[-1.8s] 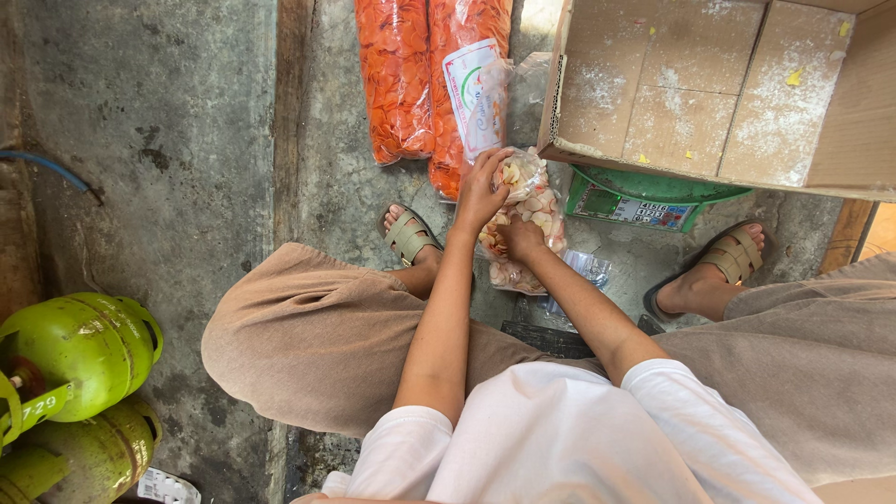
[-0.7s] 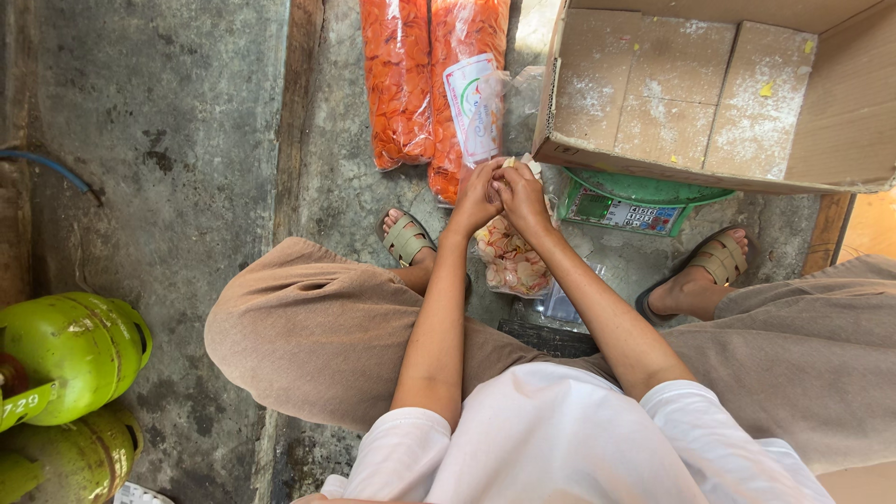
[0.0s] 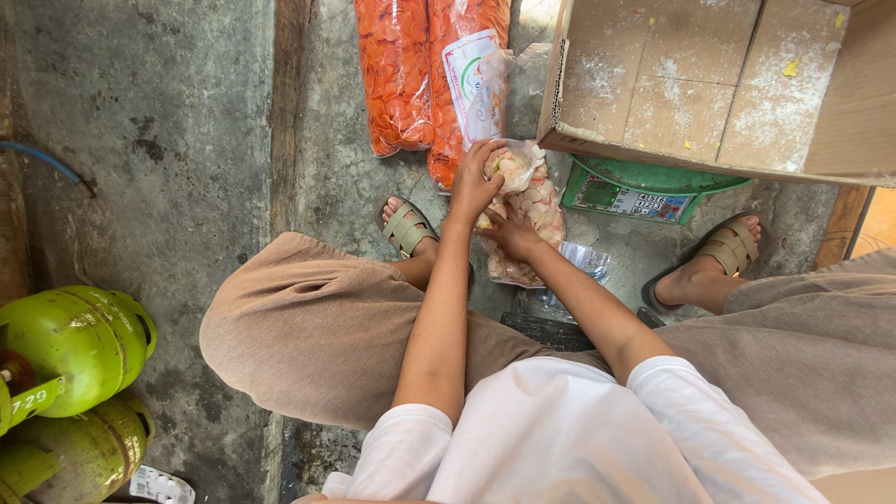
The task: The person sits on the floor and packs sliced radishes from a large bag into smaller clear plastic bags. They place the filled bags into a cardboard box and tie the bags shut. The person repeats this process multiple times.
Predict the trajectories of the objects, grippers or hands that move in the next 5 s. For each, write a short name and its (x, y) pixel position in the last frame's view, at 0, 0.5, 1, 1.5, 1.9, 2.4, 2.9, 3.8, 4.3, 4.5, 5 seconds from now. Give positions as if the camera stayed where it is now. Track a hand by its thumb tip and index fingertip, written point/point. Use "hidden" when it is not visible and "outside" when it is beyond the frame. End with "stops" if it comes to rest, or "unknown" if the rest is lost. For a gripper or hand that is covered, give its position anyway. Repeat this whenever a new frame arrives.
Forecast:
small clear plastic bag of radish slices: (514, 167) (510, 164) (513, 170) (509, 167) (508, 170) (511, 168) (508, 168) (514, 169) (504, 176) (501, 165) (494, 204)
left hand: (497, 177)/(503, 142) (494, 175)/(500, 140) (495, 182)/(502, 147) (502, 187)/(502, 149) (490, 186)/(496, 144) (489, 168)/(499, 133) (488, 168)/(497, 133) (493, 181)/(504, 138) (492, 187)/(500, 145) (492, 183)/(496, 140) (486, 193)/(502, 181)
right hand: (506, 245)/(480, 232) (509, 253)/(489, 227) (513, 224)/(508, 206) (501, 168)/(499, 157) (532, 175)/(520, 178) (496, 255)/(484, 223) (498, 258)/(488, 232) (513, 228)/(507, 209) (502, 178)/(505, 157) (492, 171)/(495, 151) (534, 211)/(528, 213)

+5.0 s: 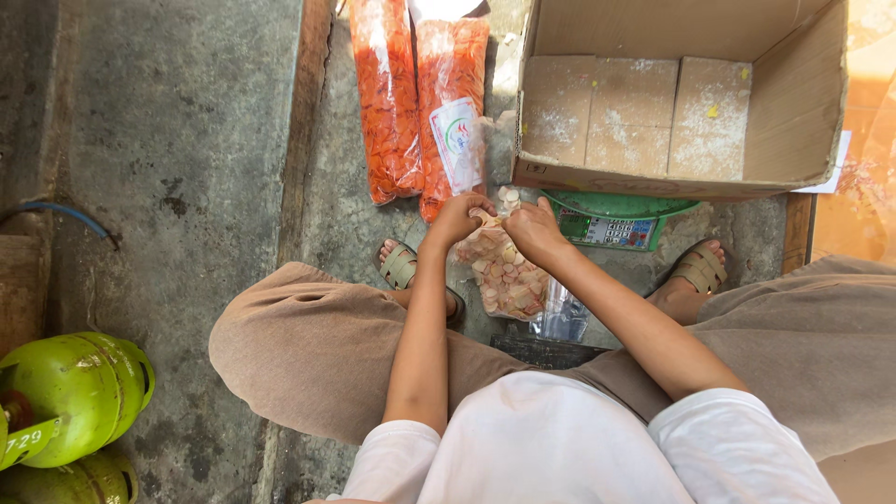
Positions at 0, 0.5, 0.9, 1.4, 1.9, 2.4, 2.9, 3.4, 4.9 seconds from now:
small clear plastic bag of radish slices: (487, 235) (576, 118) (669, 33) (634, 88) (642, 57) (662, 41) (655, 53) stops
left hand: (479, 221)/(492, 210) (583, 45)/(618, 51) outside (639, 32)/(639, 9) (637, 16)/outside outside (413, 41)/(416, 43) (483, 182)/(450, 137) (464, 120)/(456, 96)
right hand: (520, 232)/(515, 235) (676, 82)/(655, 80) outside/(725, 10) (666, 51)/(657, 53) (687, 44)/(687, 53) outside (535, 231)/(526, 233) (492, 212)/(487, 203) (510, 263)/(506, 251)

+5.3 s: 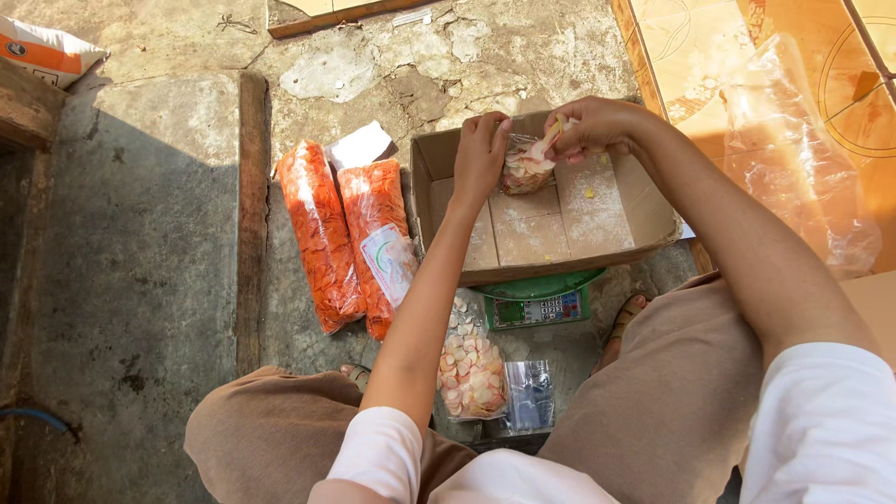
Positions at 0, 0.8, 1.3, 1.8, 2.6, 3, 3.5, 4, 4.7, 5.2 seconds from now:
small clear plastic bag of radish slices: (526, 165) (538, 146) (535, 151) (535, 147) (535, 142) (539, 147) (532, 146) (531, 148) (536, 116) (530, 140)
handful of radish slices: (554, 136) (529, 96) (524, 103) hidden hidden hidden hidden hidden hidden hidden
left hand: (504, 123)/(501, 117) (513, 118)/(516, 92) (516, 118)/(514, 95) (520, 121)/(514, 99) (461, 170)/(463, 148) (472, 175)/(476, 153) (478, 174)/(481, 154) (478, 174)/(482, 155) (481, 140)/(485, 121) (482, 164)/(486, 144)
right hand: (547, 159)/(544, 146) (524, 121)/(527, 100) (523, 125)/(525, 108) (523, 109)/(532, 102) (537, 102)/(528, 105) (528, 111)/(526, 101) (514, 72)/(533, 79) (515, 83)/(529, 85) (541, 115)/(547, 113) (534, 101)/(537, 99)

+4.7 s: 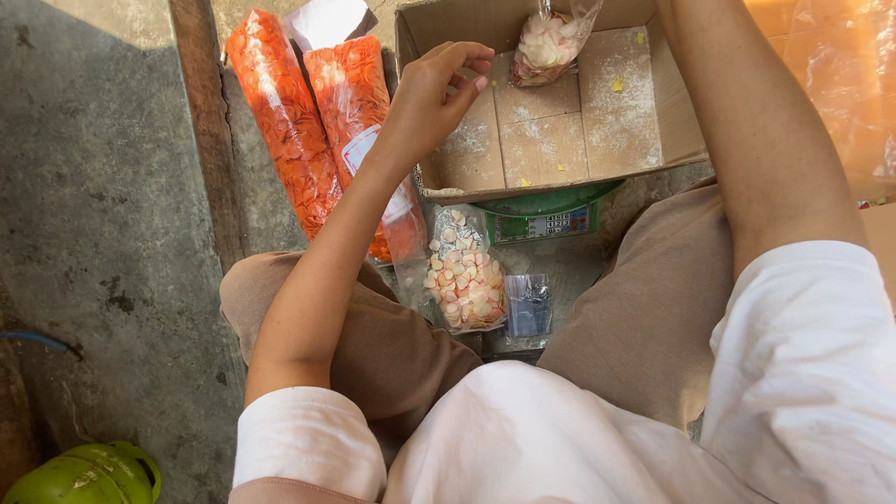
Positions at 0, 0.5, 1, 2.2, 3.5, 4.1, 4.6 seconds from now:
small clear plastic bag of radish slices: (550, 42) (541, 75) (549, 60) (549, 60) (518, 210) (528, 180) (538, 205)
left hand: (480, 80)/(486, 54) (482, 110)/(487, 83) (479, 105)/(485, 79) (470, 102)/(476, 70) (512, 139)/(508, 98) (475, 88)/(489, 93) (473, 126)/(489, 124)
right hand: (553, 31)/(559, 28) (545, 11)/(548, 8) (616, 10)/(617, 15) (624, 50)/(629, 53) (546, 178)/(553, 65) (532, 81)/(529, 96) (587, 96)/(564, 112)

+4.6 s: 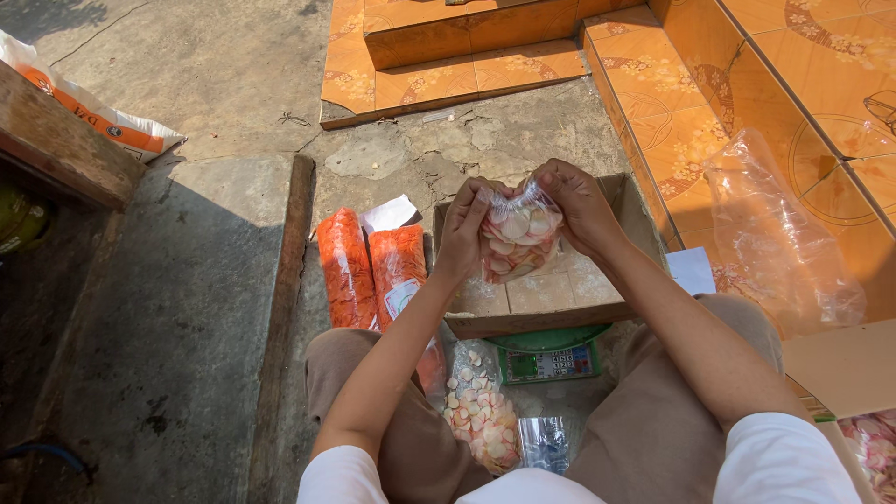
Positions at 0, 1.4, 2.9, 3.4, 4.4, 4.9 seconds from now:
small clear plastic bag of radish slices: (519, 234) (520, 267) (522, 260) (542, 263) (540, 270) (541, 273)
left hand: (482, 195)/(492, 195) (504, 205)/(512, 217) (522, 244)/(513, 228) (529, 247)/(530, 237) (524, 247)/(533, 251) (531, 244)/(530, 236)
right hand: (547, 176)/(536, 189) (536, 210)/(540, 214) (526, 242)/(529, 236) (543, 242)/(534, 250) (557, 237)/(551, 238) (547, 251)/(544, 243)

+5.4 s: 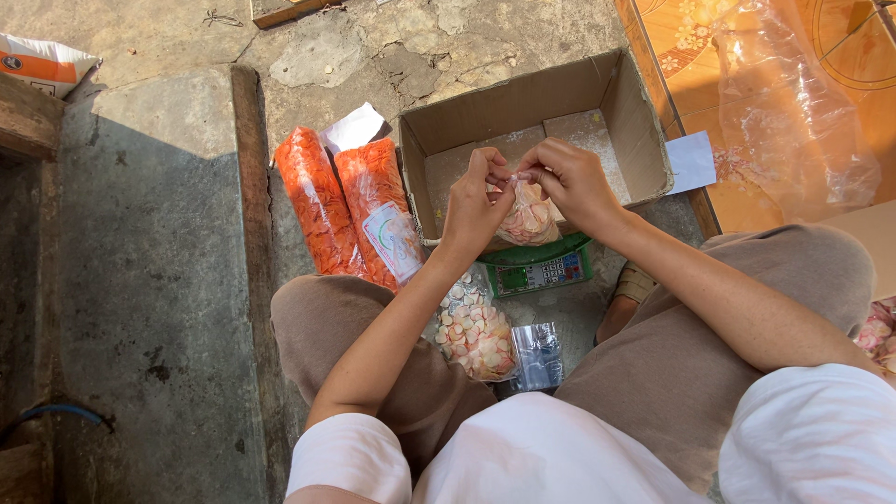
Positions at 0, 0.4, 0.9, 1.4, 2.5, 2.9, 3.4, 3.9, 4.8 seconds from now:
small clear plastic bag of radish slices: (526, 214) (528, 215) (525, 219) (524, 215) (620, 101) outside outside hidden hidden
left hand: (515, 184)/(503, 162) (517, 183)/(503, 162) (516, 181)/(511, 167) (519, 184)/(512, 175) (560, 127)/(561, 70) (548, 80)/(560, 46) (453, 115)/(460, 101) (480, 161)/(488, 150) (427, 222)/(430, 209)
right hand: (527, 174)/(526, 171) (523, 177)/(520, 175) (530, 176)/(523, 184) (535, 176)/(531, 177) (643, 122)/(679, 44) outside outside unknown

